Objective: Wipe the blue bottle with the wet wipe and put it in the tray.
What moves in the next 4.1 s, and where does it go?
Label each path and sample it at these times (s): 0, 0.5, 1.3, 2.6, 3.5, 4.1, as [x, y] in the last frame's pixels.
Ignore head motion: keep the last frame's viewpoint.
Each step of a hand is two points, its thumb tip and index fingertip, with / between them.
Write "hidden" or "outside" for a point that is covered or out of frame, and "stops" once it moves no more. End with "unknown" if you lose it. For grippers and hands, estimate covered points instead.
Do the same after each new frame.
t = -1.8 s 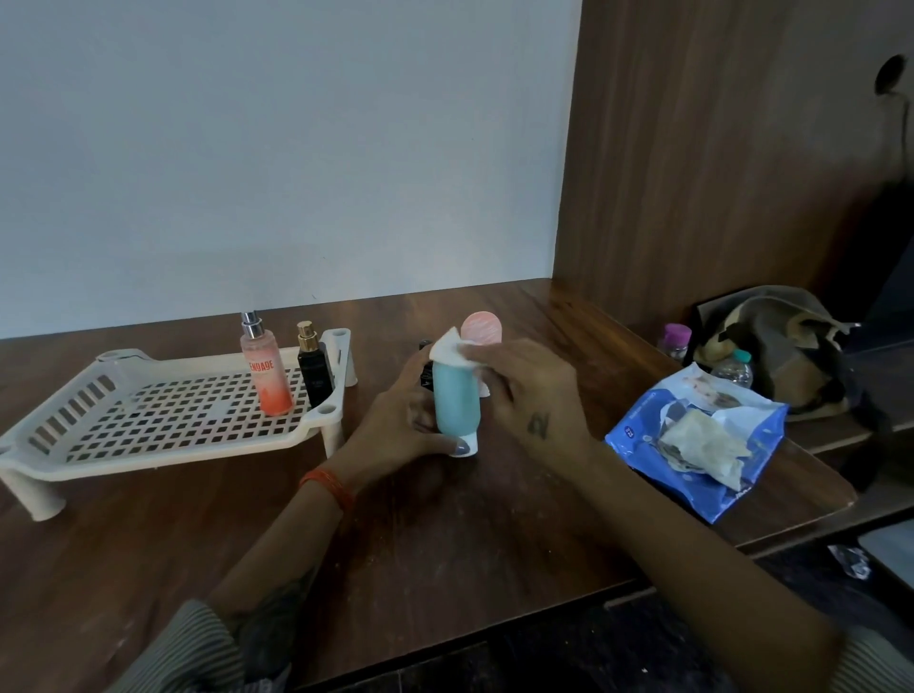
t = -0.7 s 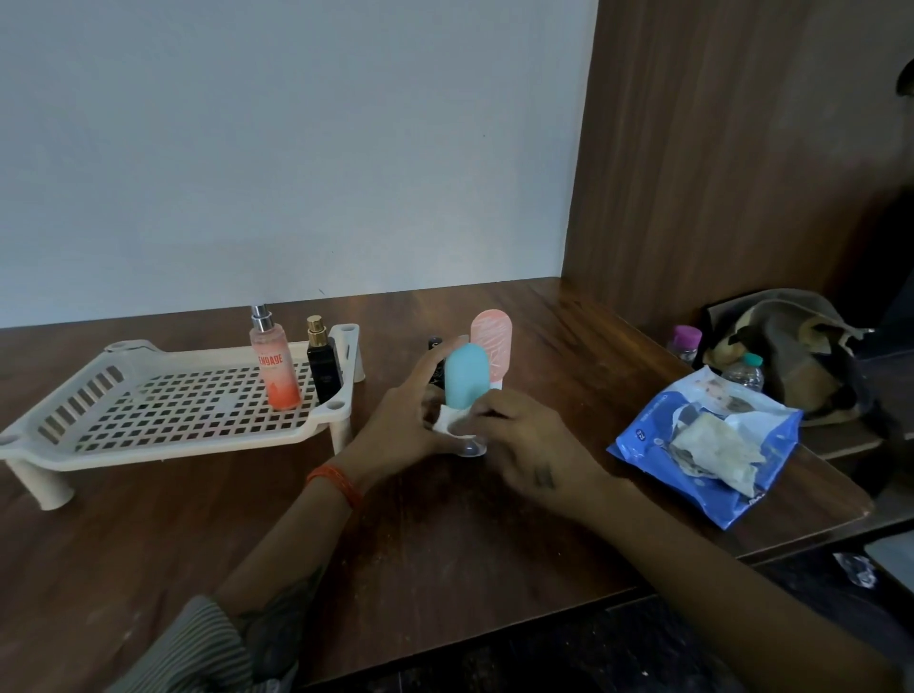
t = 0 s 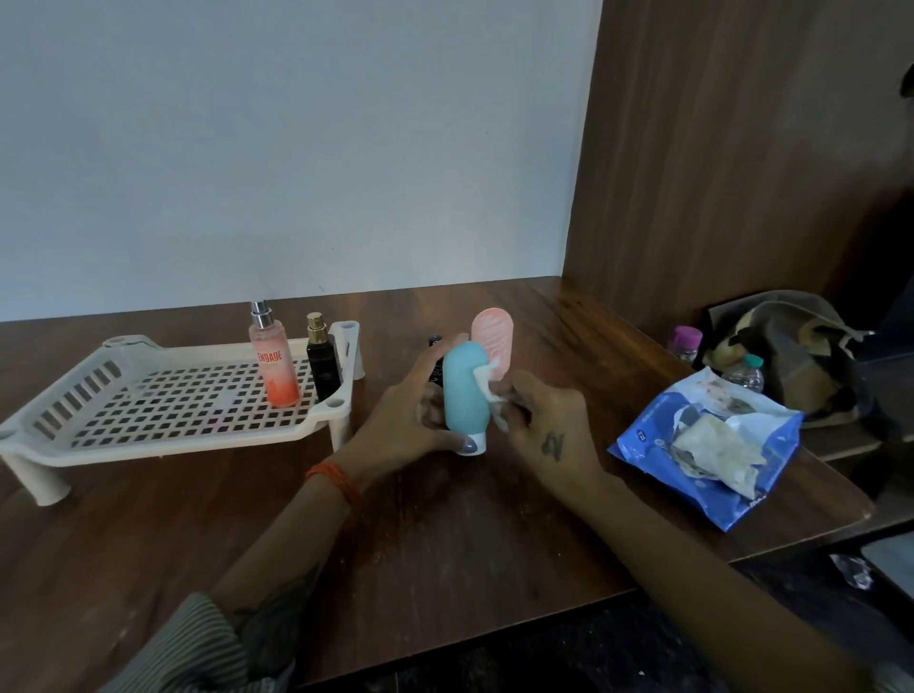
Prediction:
white wet wipe: [488, 383] [477, 393] [447, 415] [462, 349] [466, 347] [459, 357]
right hand: [502, 402]/[494, 387] [501, 390]/[488, 387] [484, 455]/[456, 433] [494, 361]/[469, 344] [486, 366]/[477, 333] [476, 378]/[464, 351]

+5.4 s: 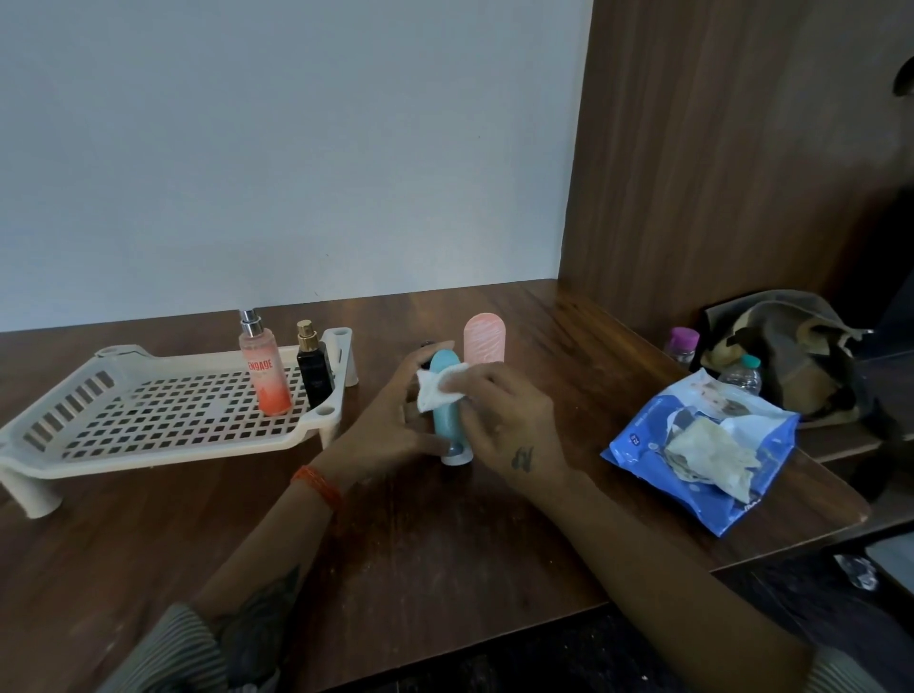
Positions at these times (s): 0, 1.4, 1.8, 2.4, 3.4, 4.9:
blue squeeze bottle: [447, 409] [447, 404] [446, 395] [452, 403] [446, 384] [448, 399]
white wet wipe: [437, 387] [451, 401] [443, 410] [479, 375] [438, 413] [465, 417]
right hand: [454, 390]/[454, 376] [466, 395]/[460, 389] [460, 406]/[453, 399] [491, 377]/[488, 361] [457, 415]/[442, 409] [476, 406]/[469, 407]

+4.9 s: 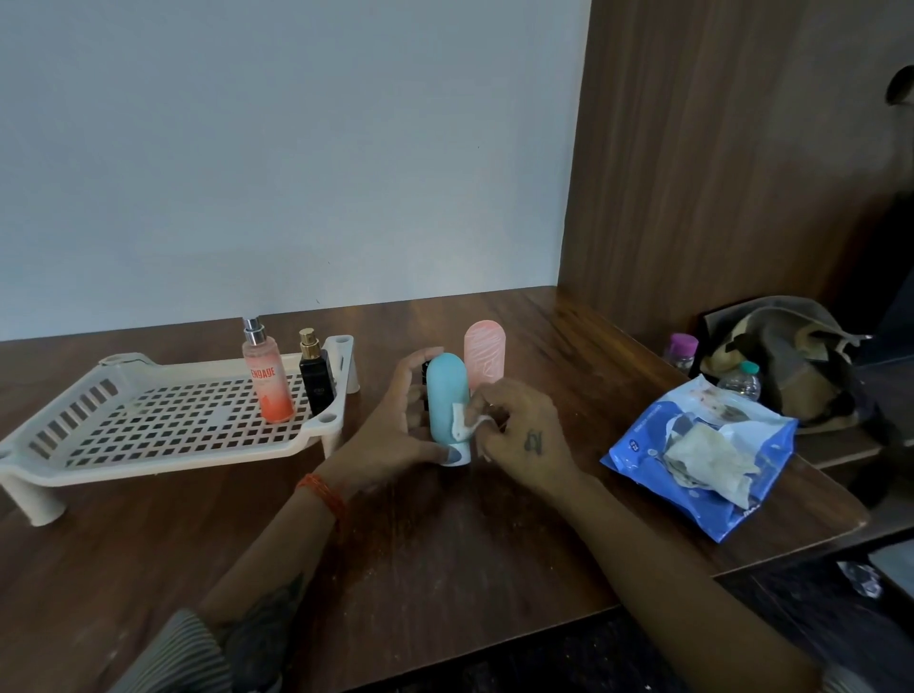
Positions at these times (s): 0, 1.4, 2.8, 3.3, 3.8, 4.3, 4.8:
blue squeeze bottle: [448, 406] [446, 394] [450, 405] [438, 385] [435, 375] stops
white wet wipe: [466, 423] [428, 405] [470, 410] [478, 411] [468, 408] [448, 433] [493, 411]
left hand: [466, 461]/[451, 353] [474, 461]/[444, 358] [466, 460]/[453, 353] [450, 407]/[422, 341] [451, 402]/[416, 333] [456, 394]/[406, 322] [457, 400]/[409, 326]
right hand: [476, 412]/[469, 414] [456, 454]/[429, 415] [477, 411]/[474, 406] [493, 402]/[485, 391] [488, 410]/[509, 389] [453, 436]/[444, 414] [506, 422]/[500, 395]

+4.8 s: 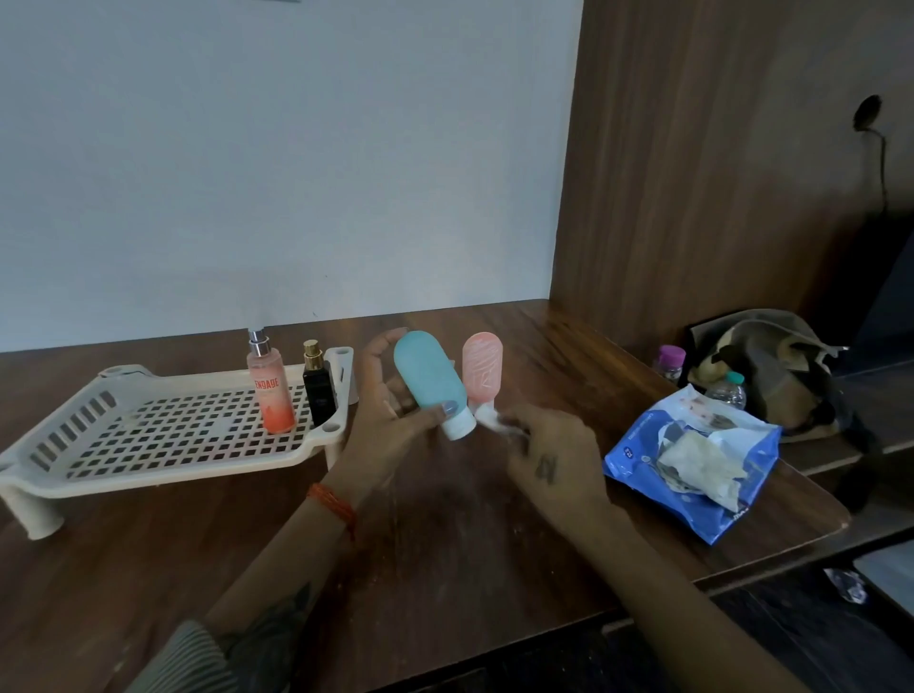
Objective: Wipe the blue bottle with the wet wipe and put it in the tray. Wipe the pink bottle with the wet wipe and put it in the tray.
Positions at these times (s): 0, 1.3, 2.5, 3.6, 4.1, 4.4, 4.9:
blue squeeze bottle: [433, 381] [165, 299] [183, 389] [197, 387] stops
pink squeeze bottle: [483, 372] [483, 372] [483, 372] [481, 372] [465, 416] [461, 414] [459, 421]
white wet wipe: [493, 420] [510, 458] [510, 458] [510, 458] [510, 458] [510, 458] [445, 368]
left hand: [459, 409]/[412, 338] [127, 315]/[136, 306] [125, 342]/[128, 331] [469, 412]/[452, 354] [473, 462]/[443, 368] [471, 457]/[439, 369] [473, 461]/[445, 385]
right hand: [506, 430]/[499, 404] [187, 284]/[180, 253] [188, 366]/[181, 335] [474, 368]/[486, 338] [463, 412]/[470, 384] [551, 391]/[540, 408] [466, 388]/[451, 367]

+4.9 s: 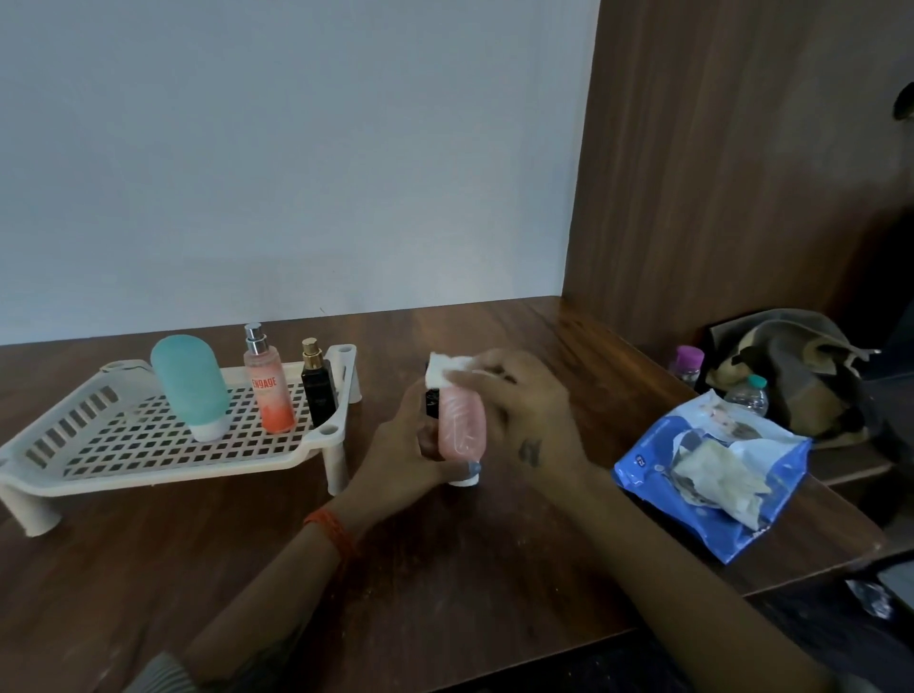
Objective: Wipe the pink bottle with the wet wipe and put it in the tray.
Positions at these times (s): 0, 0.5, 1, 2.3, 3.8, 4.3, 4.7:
white wet wipe: [447, 370] [448, 390] [459, 383] [483, 369] [475, 394] [453, 427] [477, 411]
left hand: [476, 467]/[449, 386] [474, 470]/[452, 397] [477, 466]/[451, 383] [480, 467]/[440, 357] [477, 462]/[436, 361] stops
right hand: [469, 391]/[453, 369] [460, 416]/[444, 384] [469, 410]/[450, 385] [507, 386]/[489, 361] [499, 416]/[480, 387] [482, 436]/[463, 425] [499, 421]/[488, 413]

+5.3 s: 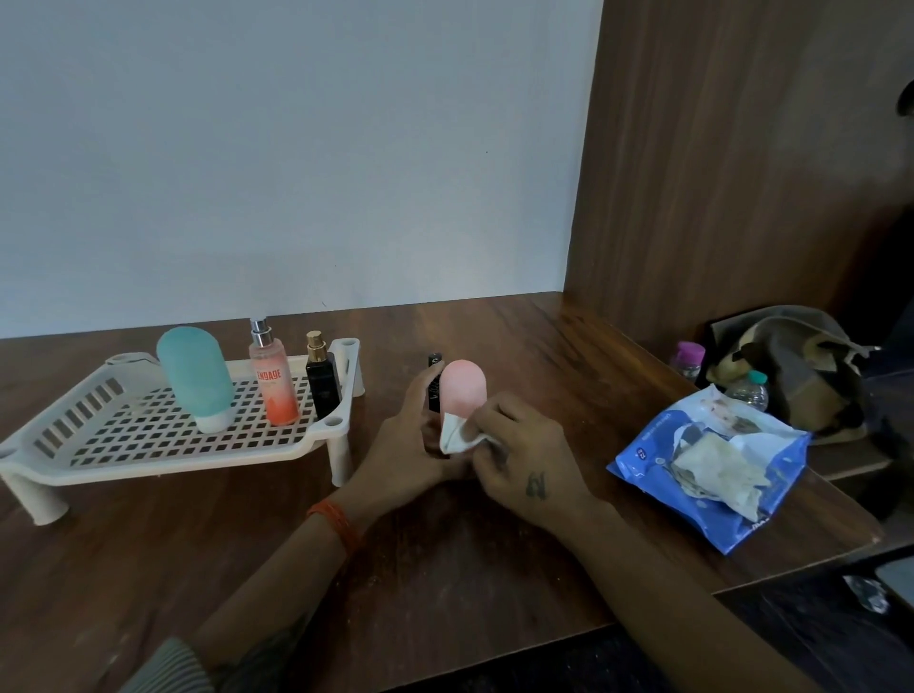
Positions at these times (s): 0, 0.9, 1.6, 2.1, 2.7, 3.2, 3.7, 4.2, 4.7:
white wet wipe: [458, 436] [451, 438] [452, 381] [456, 387] [447, 403] [442, 384] [465, 439] [473, 408] [480, 380]
left hand: [486, 458]/[442, 358] [481, 457]/[451, 357] [484, 467]/[455, 363] [482, 468]/[472, 403] [479, 464]/[446, 363] [480, 468]/[453, 374] [482, 473]/[458, 358] stops
right hand: [479, 440]/[470, 434] [470, 445]/[452, 438] [468, 411]/[452, 381] [488, 410]/[463, 388] [470, 425]/[447, 409] [462, 440]/[448, 393] [489, 426]/[463, 428] unknown

